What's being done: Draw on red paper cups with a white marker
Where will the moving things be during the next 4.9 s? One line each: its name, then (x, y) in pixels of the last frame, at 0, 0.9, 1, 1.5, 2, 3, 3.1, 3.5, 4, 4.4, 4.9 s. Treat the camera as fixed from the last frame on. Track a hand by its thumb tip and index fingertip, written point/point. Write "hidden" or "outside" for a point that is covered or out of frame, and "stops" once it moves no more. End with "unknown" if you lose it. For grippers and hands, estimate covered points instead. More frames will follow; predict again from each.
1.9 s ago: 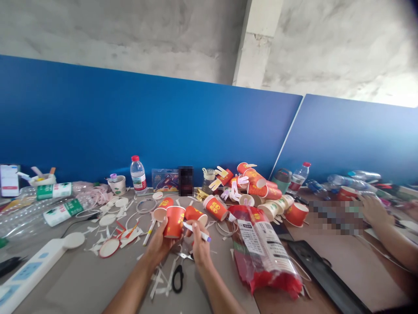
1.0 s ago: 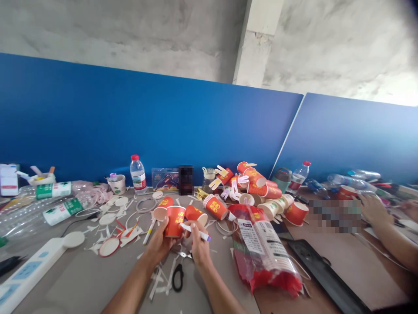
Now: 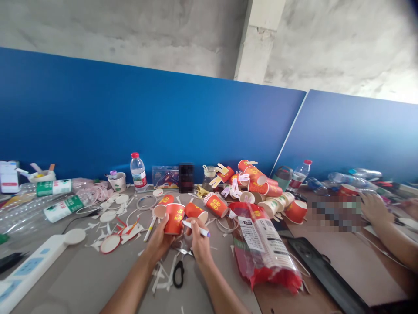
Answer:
white marker with purple end: (196, 229) (197, 228) (198, 228) (200, 224) (193, 212) (196, 217) (197, 216) (195, 217) (201, 215) (195, 217) (197, 217)
right hand: (191, 215)/(185, 226) (192, 216)/(186, 226) (194, 216)/(188, 225) (193, 214)/(191, 218) (182, 211)/(184, 217) (182, 214)/(184, 218) (184, 213)/(185, 217) (183, 215)/(184, 218) (188, 211)/(191, 217) (183, 214)/(184, 220) (184, 214)/(186, 217)

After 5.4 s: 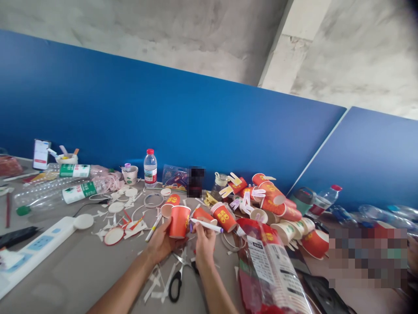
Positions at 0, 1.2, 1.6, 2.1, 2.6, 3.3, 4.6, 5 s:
right hand: (194, 218)/(195, 224) (194, 219)/(194, 225) (190, 220)/(189, 225) (193, 218)/(194, 223) (195, 217)/(196, 224) (194, 217)/(195, 227) (186, 220)/(188, 226) (192, 217)/(193, 225)

